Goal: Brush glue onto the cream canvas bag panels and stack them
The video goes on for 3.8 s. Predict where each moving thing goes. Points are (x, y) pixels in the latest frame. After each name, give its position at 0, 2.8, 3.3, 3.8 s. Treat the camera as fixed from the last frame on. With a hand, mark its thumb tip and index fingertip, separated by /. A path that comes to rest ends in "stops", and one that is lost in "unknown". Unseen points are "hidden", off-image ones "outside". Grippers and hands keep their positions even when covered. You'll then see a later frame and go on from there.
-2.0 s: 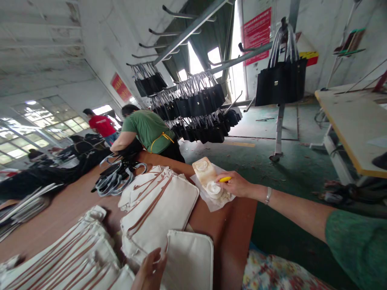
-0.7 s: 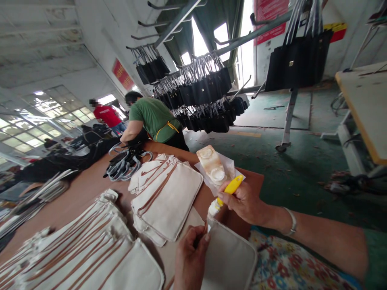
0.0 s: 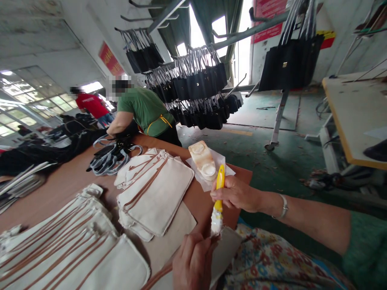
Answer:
yellow-handled glue brush: (219, 200) hidden hidden (237, 180)
cream canvas panel with brown trim: (218, 259) (77, 261) hidden hidden
cream canvas panel with brown trim: (164, 196) (164, 196) (161, 192) (171, 187)
left hand: (210, 245)/(213, 243) (76, 250)/(82, 224) (162, 169)/(158, 170) (171, 165)/(171, 163)

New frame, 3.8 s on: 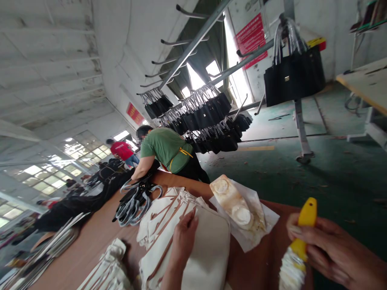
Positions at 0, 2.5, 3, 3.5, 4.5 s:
yellow-handled glue brush: (300, 244) hidden outside (345, 242) outside
cream canvas panel with brown trim: (203, 250) hidden hidden outside outside

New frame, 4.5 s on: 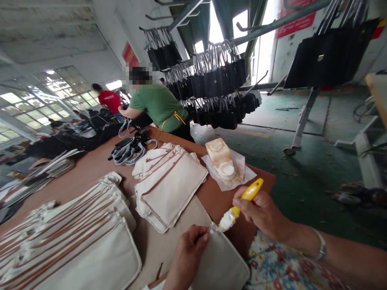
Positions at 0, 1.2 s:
yellow-handled glue brush: (241, 205) (248, 212)
cream canvas panel with brown trim: (218, 267) (225, 275)
left hand: (209, 235)/(211, 238) (226, 253)/(226, 255)
right hand: (235, 200)/(237, 209) (240, 207)/(246, 216)

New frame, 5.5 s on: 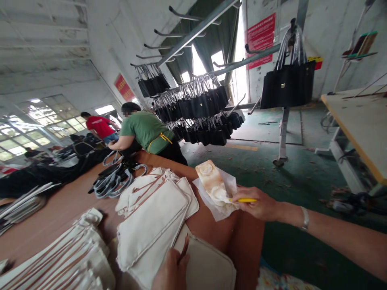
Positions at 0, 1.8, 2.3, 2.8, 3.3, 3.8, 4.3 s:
yellow-handled glue brush: (238, 200) (240, 225) (248, 203) (263, 200) (245, 217) (244, 217) (234, 227)
cream canvas panel with brown trim: (204, 266) hidden hidden outside outside outside outside
right hand: (237, 205)/(233, 204) (234, 214)/(236, 215) (246, 191)/(251, 198) (263, 191)/(271, 201) (243, 207)/(249, 215) (242, 208)/(246, 213) (229, 218)/(232, 224)

